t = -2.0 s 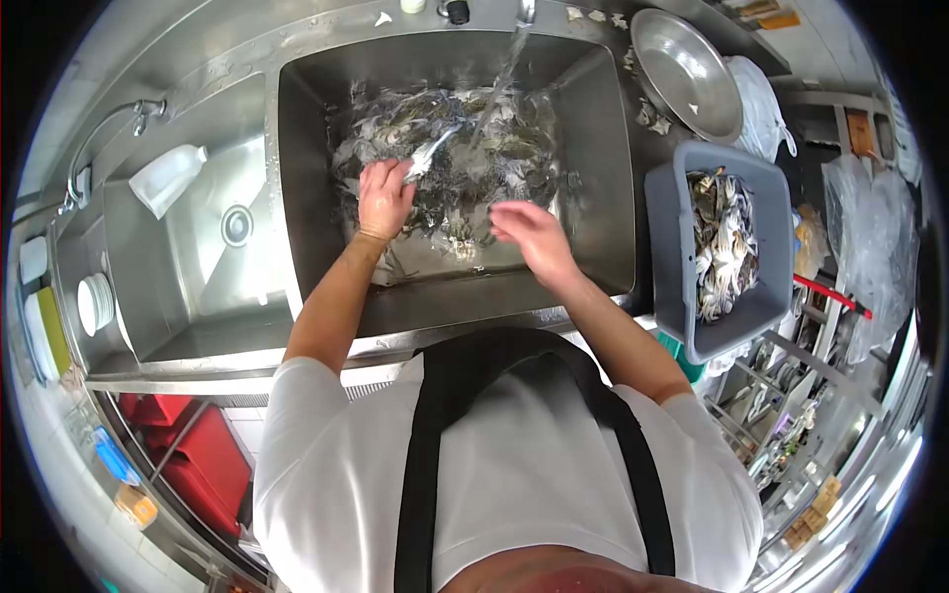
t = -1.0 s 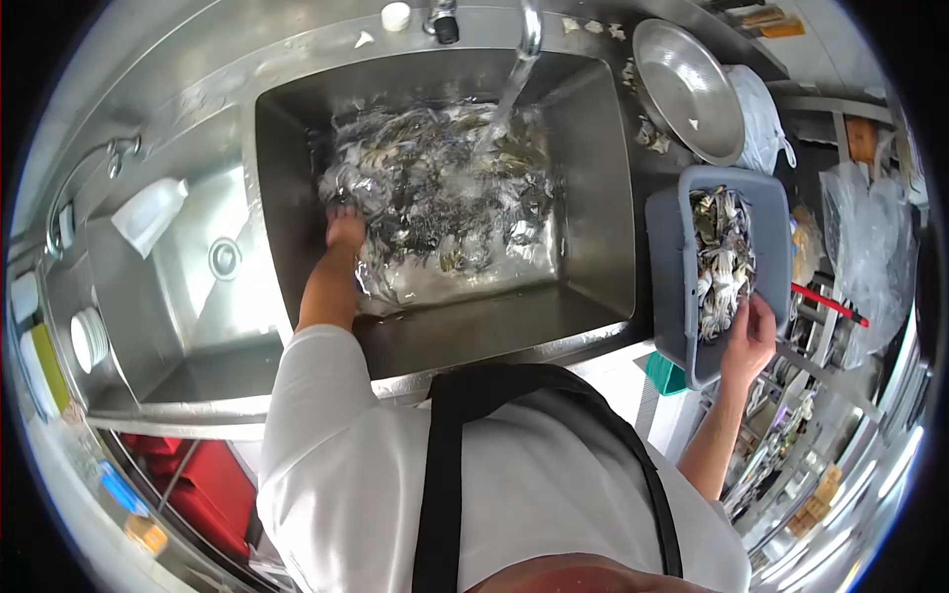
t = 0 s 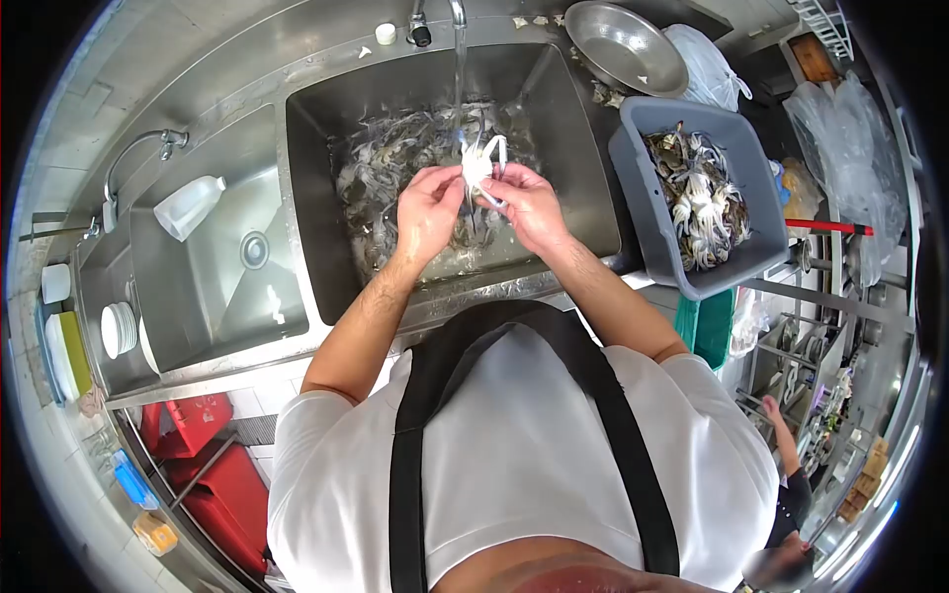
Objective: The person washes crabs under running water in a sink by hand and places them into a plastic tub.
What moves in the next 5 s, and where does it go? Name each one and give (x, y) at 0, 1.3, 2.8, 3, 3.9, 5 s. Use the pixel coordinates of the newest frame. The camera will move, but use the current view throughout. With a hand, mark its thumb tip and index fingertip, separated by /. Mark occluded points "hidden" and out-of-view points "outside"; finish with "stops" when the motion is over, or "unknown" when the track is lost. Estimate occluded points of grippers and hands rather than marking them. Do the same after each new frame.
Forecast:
blue and white crab piece: (479, 166) (487, 167) (501, 131) (519, 129) (510, 67) hidden
left hand: (459, 183)/(463, 173) (473, 186)/(468, 180) (454, 136)/(460, 137) (485, 115)/(485, 117) (369, 224)/(366, 225) (427, 167)/(426, 163)
right hand: (490, 181)/(489, 171) (490, 194)/(491, 181) (496, 137)/(501, 128) (509, 133)/(513, 130) (499, 84)/(508, 71) (451, 188)/(448, 185)

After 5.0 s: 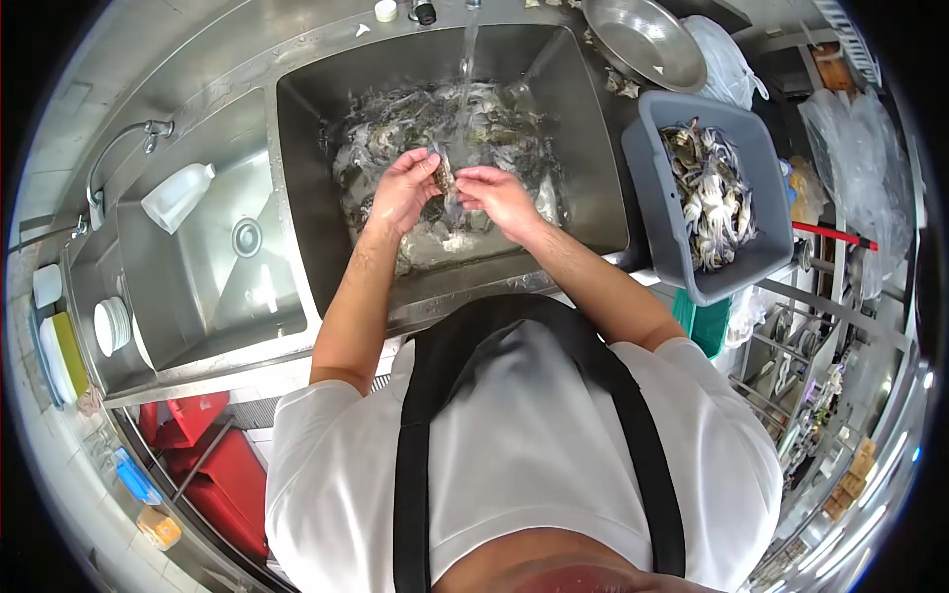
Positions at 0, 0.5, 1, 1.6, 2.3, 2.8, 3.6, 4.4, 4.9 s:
blue and white crab piece: (446, 181) (468, 164) (451, 86) hidden hidden hidden hidden hidden hidden
blue and white crab piece: hidden hidden hidden hidden (449, 160) (492, 145) (504, 155) (503, 153) (502, 102)
left hand: (432, 158)/(431, 154) (457, 150)/(466, 144) (424, 196)/(424, 200) (418, 145)/(414, 138) (431, 172)/(446, 151) (476, 173)/(473, 160) (486, 184)/(482, 173) (481, 163)/(482, 152) (454, 84)/(458, 78)
right hand: (459, 182)/(454, 177) (473, 162)/(468, 158) (441, 87)/(451, 93) (726, 178)/(740, 204) (466, 145)/(451, 148) (499, 159)/(493, 149) (505, 177)/(502, 169) (496, 168)/(503, 165) (488, 110)/(493, 105)

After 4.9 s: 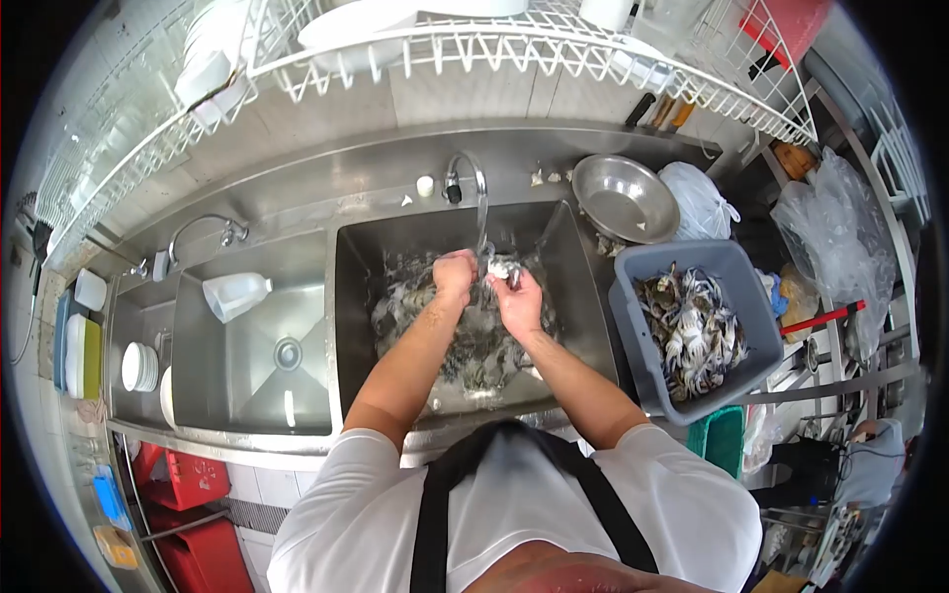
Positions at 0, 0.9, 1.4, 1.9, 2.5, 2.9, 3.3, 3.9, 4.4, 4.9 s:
blue and white crab piece: (503, 271) (482, 230) (552, 280) (685, 320) hidden hidden hidden hidden hidden hidden
brown and white crab piece: hidden hidden hidden hidden hidden hidden hidden (495, 264) (538, 279) (679, 292)
left hand: (470, 256)/(474, 251) (486, 211)/(487, 212) (523, 248)/(522, 250) (442, 329)/(443, 325) (457, 368)/(456, 370) (429, 291)/(423, 279) (449, 302)/(441, 295) (492, 276)/(490, 264) (524, 278)/(527, 269) (348, 318)/(323, 292)
right hand: (492, 277)/(496, 274) (463, 238)/(461, 237) (547, 290)/(552, 274) (674, 324)/(700, 310) (653, 329)/(658, 324) (654, 329)/(656, 327) (651, 321)/(651, 318) (613, 339)/(626, 319) (530, 275)/(526, 270) (688, 297)/(709, 288)

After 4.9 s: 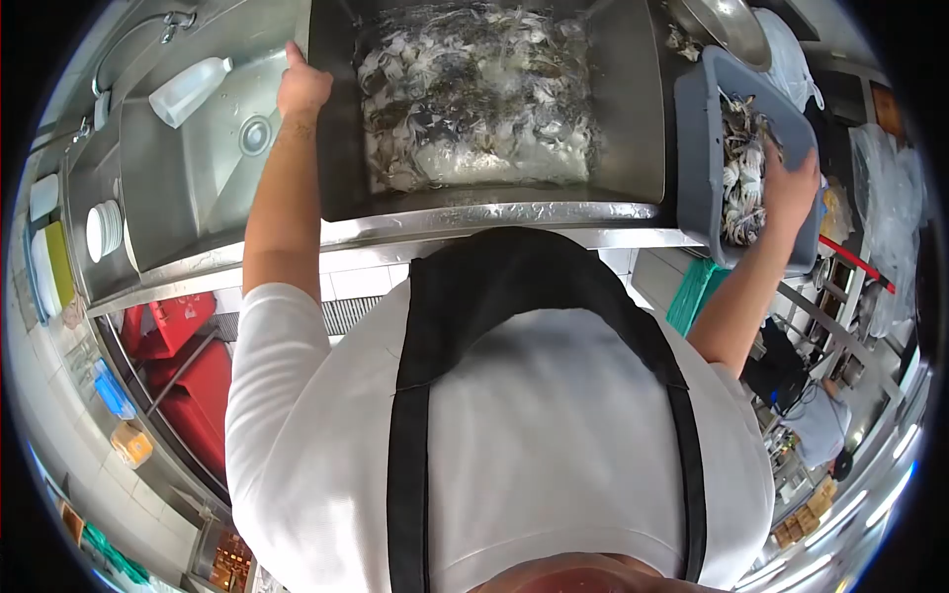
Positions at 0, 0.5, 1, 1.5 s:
left hand: (324, 73)/(290, 48) (318, 67)/(290, 47) (319, 66)/(289, 46) (365, 45)/(351, 21)
right hand: (778, 149)/(800, 155) (415, 185)/(422, 182) (412, 182)/(408, 178) (487, 114)/(487, 102)

